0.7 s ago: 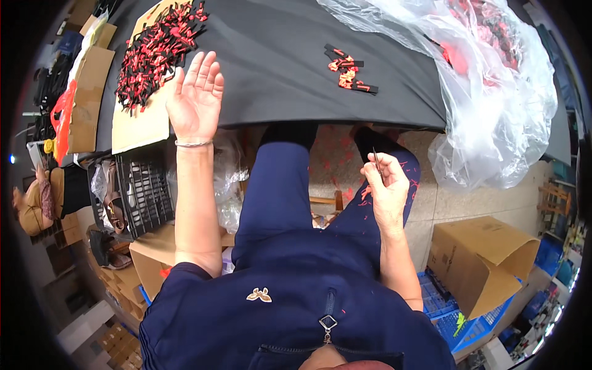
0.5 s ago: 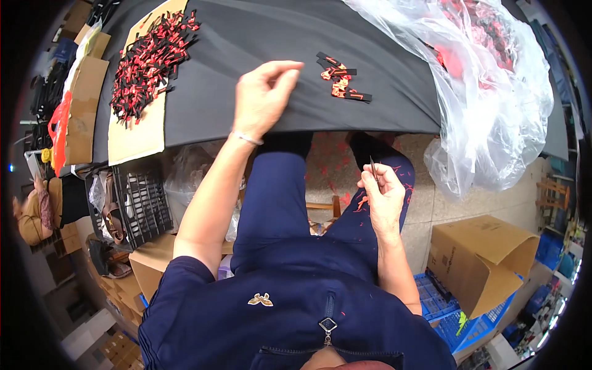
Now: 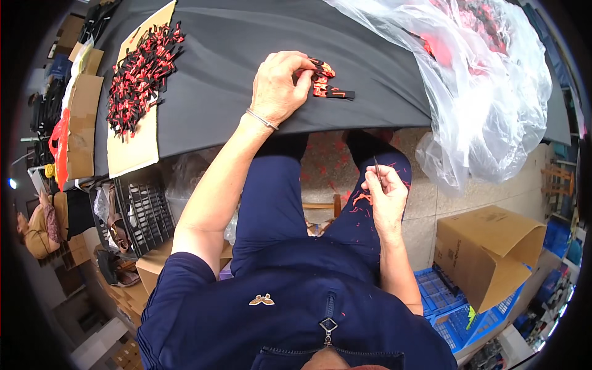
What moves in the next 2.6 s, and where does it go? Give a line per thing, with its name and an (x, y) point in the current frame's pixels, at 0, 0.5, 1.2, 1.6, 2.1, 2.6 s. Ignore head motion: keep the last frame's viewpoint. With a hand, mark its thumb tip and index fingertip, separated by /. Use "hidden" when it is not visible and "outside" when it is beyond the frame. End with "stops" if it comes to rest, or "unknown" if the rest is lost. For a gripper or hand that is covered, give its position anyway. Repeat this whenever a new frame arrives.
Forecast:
small black thread snips: (377, 172) (378, 186) (379, 200) (380, 189) (400, 196) (384, 200)
black fabric strip with red-orange embroidery: (311, 70) (347, 151) (350, 188) (357, 192) (363, 194) (360, 200)
left hand: (308, 69)/(312, 62) (338, 152)/(340, 150) (341, 190)/(345, 188) (353, 192)/(353, 194) (338, 178)/(339, 173) (344, 195)/(350, 193)
right hand: (369, 174)/(368, 170) (363, 186)/(382, 172) (362, 201)/(375, 196) (365, 192)/(370, 191) (380, 196)/(380, 197) (363, 203)/(369, 189)

